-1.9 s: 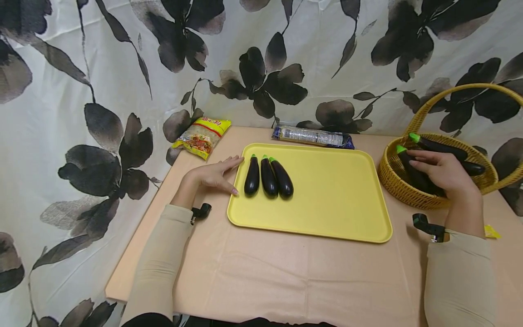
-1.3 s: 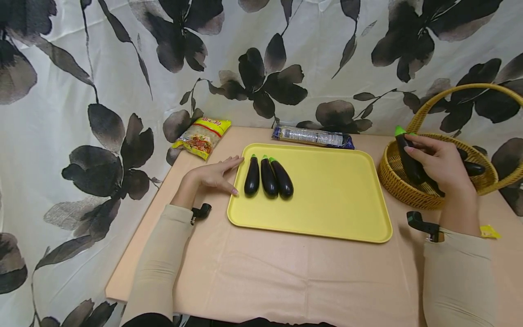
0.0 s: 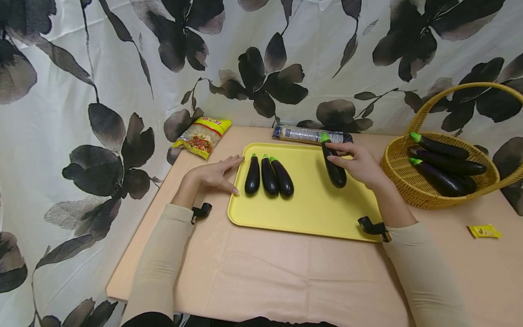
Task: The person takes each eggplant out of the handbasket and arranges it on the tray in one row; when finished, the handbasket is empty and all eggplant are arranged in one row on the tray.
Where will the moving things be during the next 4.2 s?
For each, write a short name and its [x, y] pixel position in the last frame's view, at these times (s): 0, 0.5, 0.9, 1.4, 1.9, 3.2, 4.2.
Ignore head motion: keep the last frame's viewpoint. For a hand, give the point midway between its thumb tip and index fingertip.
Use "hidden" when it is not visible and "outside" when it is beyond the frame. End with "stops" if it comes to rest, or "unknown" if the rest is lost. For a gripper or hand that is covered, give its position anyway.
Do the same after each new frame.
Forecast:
dark eggplant with green stem: [333, 163] [316, 171] [306, 175] [301, 177] [301, 179] stops
right hand: [327, 151] [307, 161] [297, 165] [292, 167] [291, 170] [291, 170] [333, 142]

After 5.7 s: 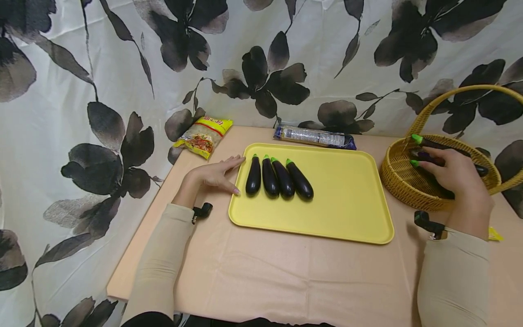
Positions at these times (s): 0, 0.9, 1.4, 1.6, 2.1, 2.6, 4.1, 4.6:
dark eggplant with green stem: [433, 178] [416, 180] [417, 181] [418, 181] [414, 175] [417, 167] [370, 145] [347, 155]
right hand: [424, 151] [416, 166] unknown

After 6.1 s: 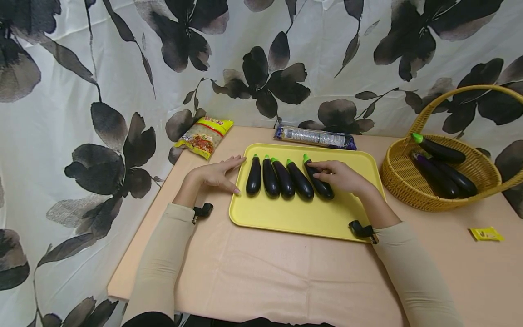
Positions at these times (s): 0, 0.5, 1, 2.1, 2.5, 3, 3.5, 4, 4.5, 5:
right hand: [310, 170] [309, 171] [308, 170] [307, 171] [312, 167] [352, 139] [390, 132] [409, 135] [420, 142] [423, 150]

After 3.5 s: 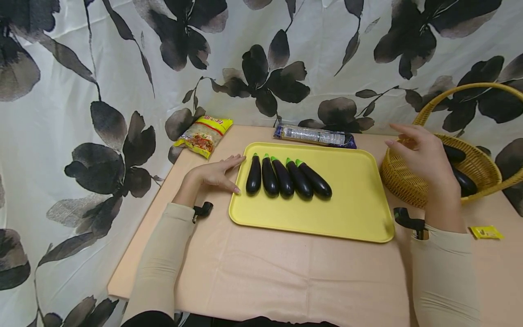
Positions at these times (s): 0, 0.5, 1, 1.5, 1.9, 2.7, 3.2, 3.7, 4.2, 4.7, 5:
long eggplant with purple stem: [434, 176] [434, 176] [434, 176] [434, 176] [430, 172] [417, 171] [418, 170] [422, 168] [427, 164] [428, 156] [413, 151]
right hand: [390, 131] [409, 134] [420, 141] [423, 149] [425, 155] [414, 160] [411, 163] [413, 158] [421, 151] [422, 145] [406, 142]

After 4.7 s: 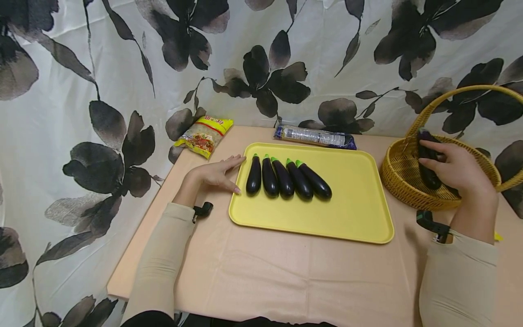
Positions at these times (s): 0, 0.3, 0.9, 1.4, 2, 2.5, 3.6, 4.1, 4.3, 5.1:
long eggplant with purple stem: [428, 160] [413, 154] [375, 154] [351, 163] [340, 172] [335, 179] [330, 180] stops
right hand: [423, 147] [407, 144] [367, 146] [344, 155] [331, 165] [328, 170] [326, 173] [325, 174] [325, 175] [391, 128]

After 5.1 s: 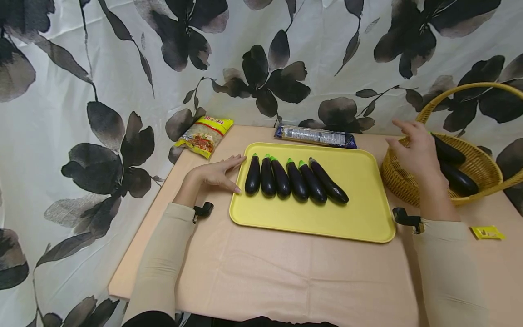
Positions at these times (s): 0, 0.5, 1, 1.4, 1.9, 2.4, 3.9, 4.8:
dark eggplant with green stem: [446, 151] [434, 140] [435, 139] [435, 140] [430, 140] [423, 135] [369, 153] [354, 166]
right hand: [392, 127] [426, 126] [429, 128] [428, 129] [426, 126] [421, 117] [367, 128] [348, 141]

